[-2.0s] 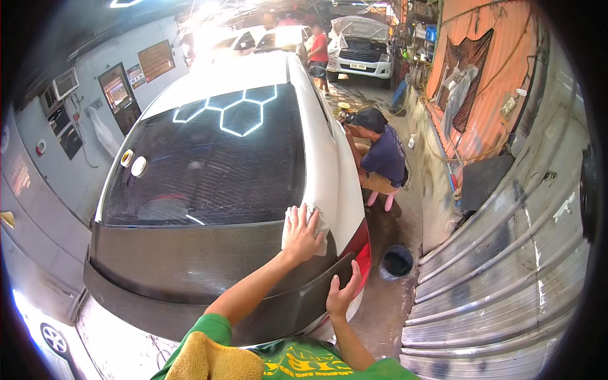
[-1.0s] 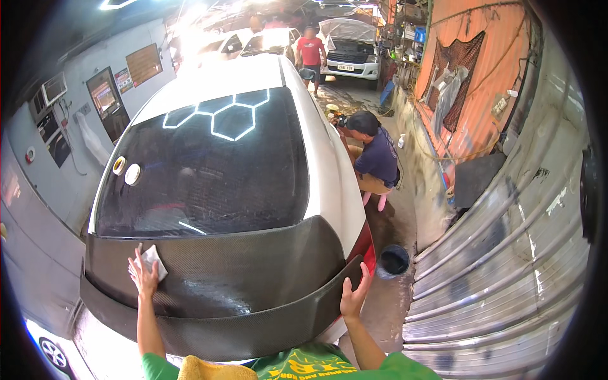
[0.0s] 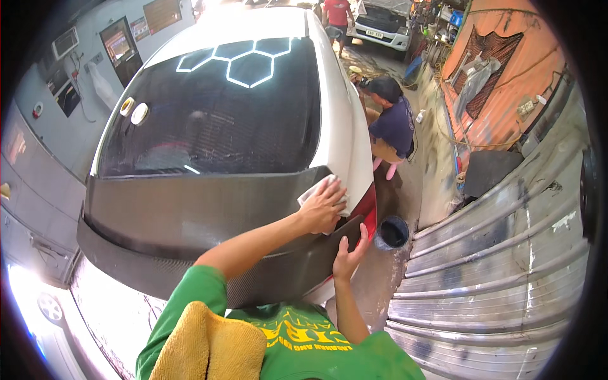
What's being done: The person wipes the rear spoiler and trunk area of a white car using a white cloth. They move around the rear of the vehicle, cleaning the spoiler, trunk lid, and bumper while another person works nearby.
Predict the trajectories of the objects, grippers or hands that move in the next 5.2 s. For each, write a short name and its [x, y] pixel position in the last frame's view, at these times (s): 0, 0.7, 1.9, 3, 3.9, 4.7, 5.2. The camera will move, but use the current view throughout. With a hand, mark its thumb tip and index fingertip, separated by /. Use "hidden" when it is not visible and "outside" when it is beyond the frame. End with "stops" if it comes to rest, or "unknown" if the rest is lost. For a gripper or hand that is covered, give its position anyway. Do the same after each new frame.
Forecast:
white cloth: [318, 198] [227, 222] [297, 208] [112, 214] [322, 195] [333, 220] [342, 233]
left hand: [337, 219]/[346, 204] [230, 249]/[239, 221] [238, 216]/[231, 188] [93, 204]/[89, 205] [96, 207]/[93, 208] [245, 209]/[225, 188] [290, 222]/[273, 195]
right hand: [346, 239]/[363, 226] [349, 239]/[365, 226] [290, 225]/[300, 197] [120, 237]/[106, 226] [312, 211]/[326, 187] [348, 227]/[337, 210] [320, 255]/[328, 228]

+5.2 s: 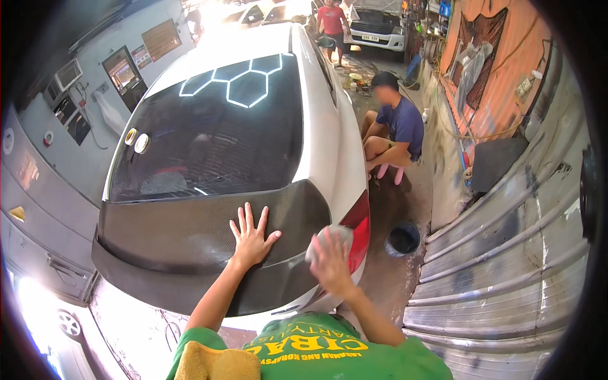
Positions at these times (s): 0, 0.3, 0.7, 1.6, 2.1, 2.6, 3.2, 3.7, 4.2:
white cloth: [331, 243] [339, 233] [344, 219] [219, 286] [151, 277] [231, 288] [223, 283] [147, 286] [190, 310]
left hand: [280, 235]/[264, 210] [280, 232]/[264, 209] [280, 230]/[266, 206] [254, 293]/[247, 274] [169, 261]/[162, 254] [242, 287]/[239, 269] [239, 275]/[233, 262] [155, 287]/[144, 282] [186, 306]/[171, 311]
right hand: [310, 265]/[316, 239] [319, 245]/[331, 224] [339, 224]/[342, 213] [317, 239]/[313, 225] [325, 240]/[328, 226] [328, 240]/[331, 226] stops

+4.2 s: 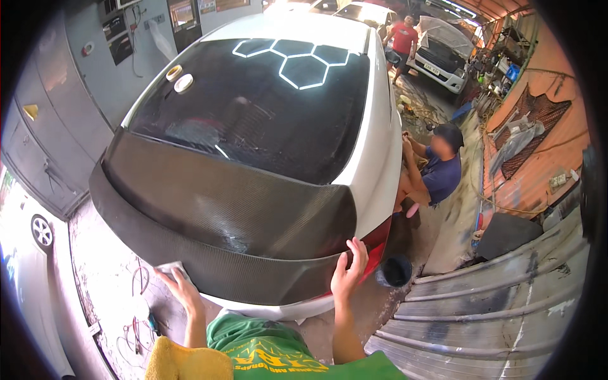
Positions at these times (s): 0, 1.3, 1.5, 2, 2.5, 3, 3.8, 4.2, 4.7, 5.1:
white cloth: [175, 274] [102, 176] [104, 170] [109, 157] hidden hidden [96, 184] [110, 200] [168, 237] [271, 274]
left hand: [173, 268]/[154, 267] [104, 175]/[104, 175] [113, 162]/[112, 164] [111, 156]/[110, 154] [121, 155]/[123, 152] [111, 161]/[113, 161] [103, 182]/[98, 178] [120, 196]/[114, 192] [188, 239]/[181, 222] [294, 301]/[303, 275]
right hand: [345, 254]/[351, 242] [375, 290]/[387, 286] [383, 298]/[396, 291] [384, 295]/[398, 289] [393, 294]/[396, 302] [379, 283]/[383, 292] [359, 255]/[381, 260] [370, 233]/[387, 232] [364, 232]/[379, 226] [367, 232]/[382, 225]

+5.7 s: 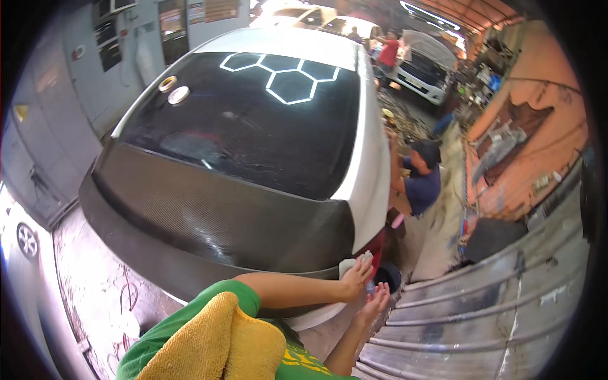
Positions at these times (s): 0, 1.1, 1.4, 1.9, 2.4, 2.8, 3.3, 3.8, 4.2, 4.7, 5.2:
white cloth: [353, 267] [265, 255] [324, 246] [339, 247] [324, 245] [343, 268] [283, 288] [107, 193] [107, 172] [122, 147] [111, 159]
left hand: [357, 291]/[363, 279] [265, 275]/[276, 252] [331, 265]/[346, 251] [337, 264]/[352, 258] [310, 266]/[329, 260] [346, 293]/[360, 281] [307, 310]/[312, 291] [116, 190]/[110, 183] [118, 157]/[113, 153] [134, 132]/[127, 125] [115, 157]/[114, 155]
right hand: [386, 290]/[386, 284] [355, 262]/[362, 255] [360, 263]/[366, 255] [422, 263]/[432, 253] unknown

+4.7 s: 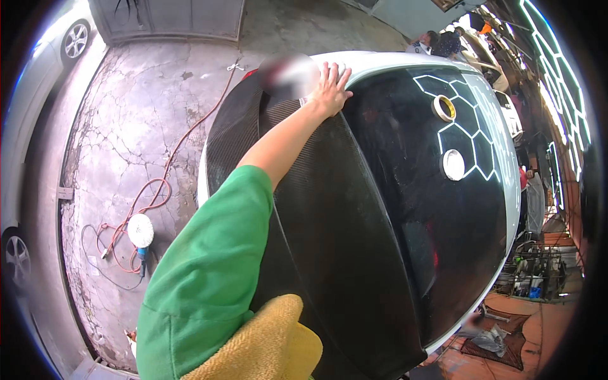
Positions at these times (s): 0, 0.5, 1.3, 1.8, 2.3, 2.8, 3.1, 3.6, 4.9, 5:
white cloth: [313, 87] [274, 75] [386, 266] [415, 344] [390, 364] [327, 363] [359, 375] [359, 374] [290, 323] [258, 316]
left hand: [350, 93]/[347, 69] [284, 80]/[282, 71] [389, 283]/[404, 263] [399, 357]/[408, 353] [379, 365]/[383, 367] [331, 366]/[347, 355] outside/[375, 376] outside/[363, 378] [295, 329]/[288, 319] [261, 322]/[270, 316]
right hand: [383, 379]/outside outside outside outside outside outside outside outside [354, 373]/[356, 365] [377, 379]/[378, 372]

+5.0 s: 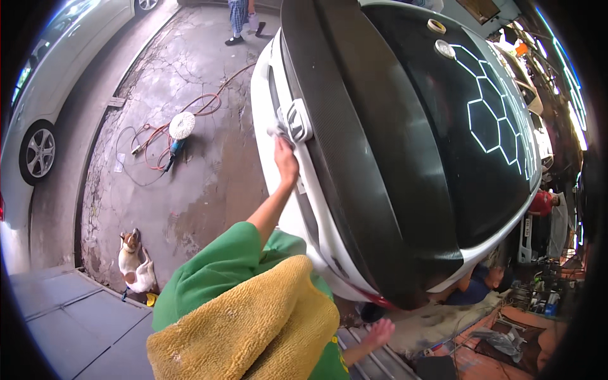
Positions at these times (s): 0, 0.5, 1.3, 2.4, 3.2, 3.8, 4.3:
white cloth: [280, 131] [282, 63] [280, 37] [307, 156] outside hidden hidden
left hand: [282, 138]/[290, 142] [292, 72]/[288, 59] [286, 45]/[284, 40] [311, 164]/[306, 156] unknown
right hand: [392, 327]/[392, 322] [446, 296]/[443, 293] [437, 291]/[433, 290] [431, 294]/[433, 290] [370, 328]/[372, 323] [359, 329]/[361, 325] [371, 327]/[373, 324]

